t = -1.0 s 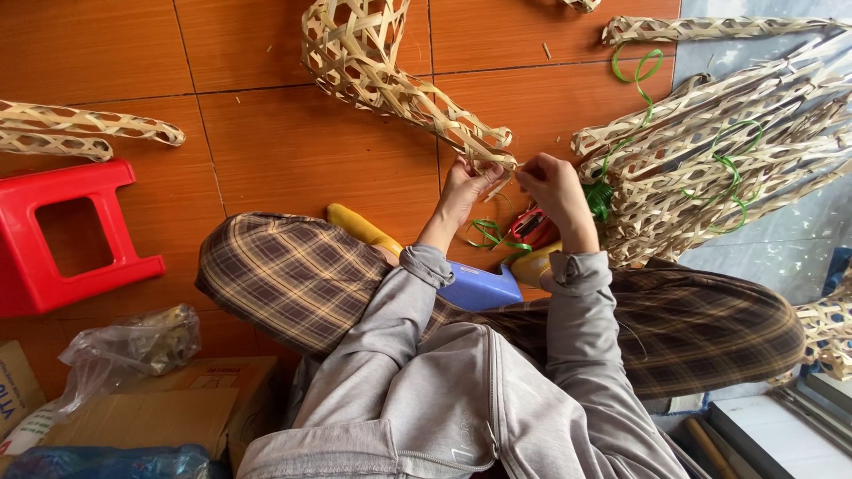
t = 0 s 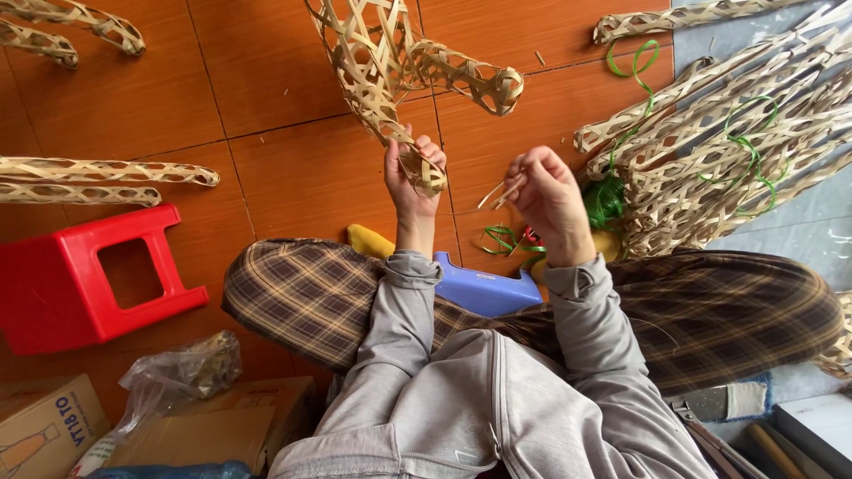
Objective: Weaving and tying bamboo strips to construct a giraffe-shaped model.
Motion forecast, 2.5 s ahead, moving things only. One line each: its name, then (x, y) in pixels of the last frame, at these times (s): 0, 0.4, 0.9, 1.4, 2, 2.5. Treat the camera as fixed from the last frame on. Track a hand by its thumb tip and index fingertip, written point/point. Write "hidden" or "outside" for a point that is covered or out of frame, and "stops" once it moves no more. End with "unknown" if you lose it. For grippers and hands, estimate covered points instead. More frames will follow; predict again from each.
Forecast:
woven bamboo giraffe frame: (389, 64) (407, 70) (407, 75) stops
thin bamboo tying strip: (503, 189) (469, 197) (458, 216) (458, 219) (460, 218) (466, 209)
left hand: (389, 142)/(410, 127) (399, 150)/(424, 132) stops
right hand: (530, 166)/(530, 161) (467, 175)/(464, 165) (446, 184)/(447, 178) (451, 182)/(447, 180) (443, 180)/(443, 179) (445, 174)/(438, 168)

